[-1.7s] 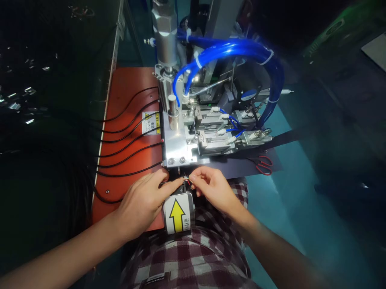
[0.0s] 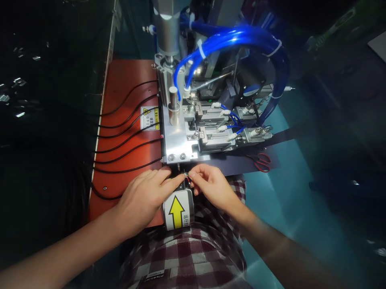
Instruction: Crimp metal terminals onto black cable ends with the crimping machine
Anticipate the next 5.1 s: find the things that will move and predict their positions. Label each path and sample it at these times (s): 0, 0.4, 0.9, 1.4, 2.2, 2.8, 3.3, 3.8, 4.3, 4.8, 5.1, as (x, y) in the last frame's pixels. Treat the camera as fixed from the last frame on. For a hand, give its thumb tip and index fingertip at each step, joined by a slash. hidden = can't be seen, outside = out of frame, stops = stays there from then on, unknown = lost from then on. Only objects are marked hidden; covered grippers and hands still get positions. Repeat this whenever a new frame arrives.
right hand: (188, 172)/(190, 180) (190, 172)/(192, 181) (191, 171)/(193, 180) (190, 173)/(192, 179) (191, 175)/(191, 181) (195, 172)/(192, 180) (191, 175)/(191, 176) (194, 176)/(193, 176) stops

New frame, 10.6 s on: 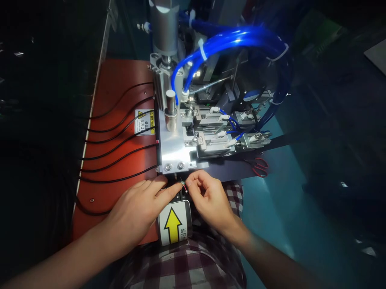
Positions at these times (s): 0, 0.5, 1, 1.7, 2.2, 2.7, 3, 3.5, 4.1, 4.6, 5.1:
right hand: (189, 181)/(188, 186) (185, 189)/(187, 195) (191, 187)/(189, 191) (182, 182)/(181, 185) (185, 180)/(184, 183) (184, 182)/(185, 186) (187, 180)/(188, 185) (187, 179)/(188, 184) (188, 184)/(187, 186) (192, 182)/(190, 188) (192, 178)/(189, 181)

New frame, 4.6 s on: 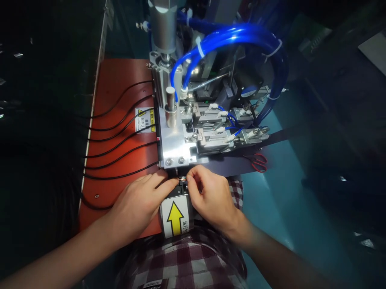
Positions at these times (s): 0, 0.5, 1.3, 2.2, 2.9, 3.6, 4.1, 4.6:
right hand: (193, 177)/(191, 183) (192, 173)/(190, 177) (192, 178)/(186, 174) (184, 178)/(184, 179) (187, 179)/(182, 177) (192, 175)/(192, 176) (186, 177)/(184, 178) (195, 174)/(192, 175)

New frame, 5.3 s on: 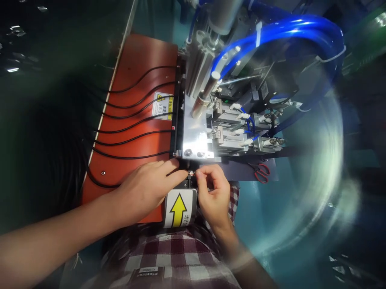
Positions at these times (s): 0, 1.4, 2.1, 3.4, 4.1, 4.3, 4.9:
black cable with metal connector: (105, 185) (109, 183) (108, 188) (111, 194) (97, 186) (98, 185) (100, 185)
left hand: (173, 177)/(184, 180) (169, 177)/(185, 173) (163, 186)/(185, 172) (178, 182)/(187, 172) (155, 199)/(158, 172) stops

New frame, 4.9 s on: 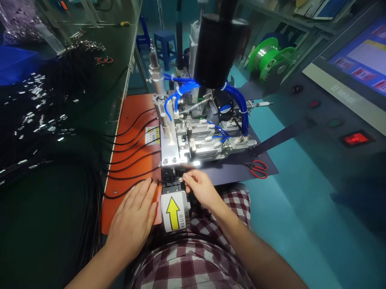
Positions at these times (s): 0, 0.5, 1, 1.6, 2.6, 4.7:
black cable with metal connector: (115, 197) (114, 197) (114, 199) (113, 200) (113, 200) (120, 210)
left hand: (155, 205)/(155, 183) (155, 205)/(155, 184) (154, 204)/(154, 184) (155, 203)/(155, 183) (154, 205)/(154, 184) (106, 241)/(95, 258)
right hand: (182, 174)/(185, 182) (183, 173)/(184, 180) (198, 179)/(196, 186) (195, 182)/(192, 186) (204, 188)/(205, 195) outside/(106, 286)

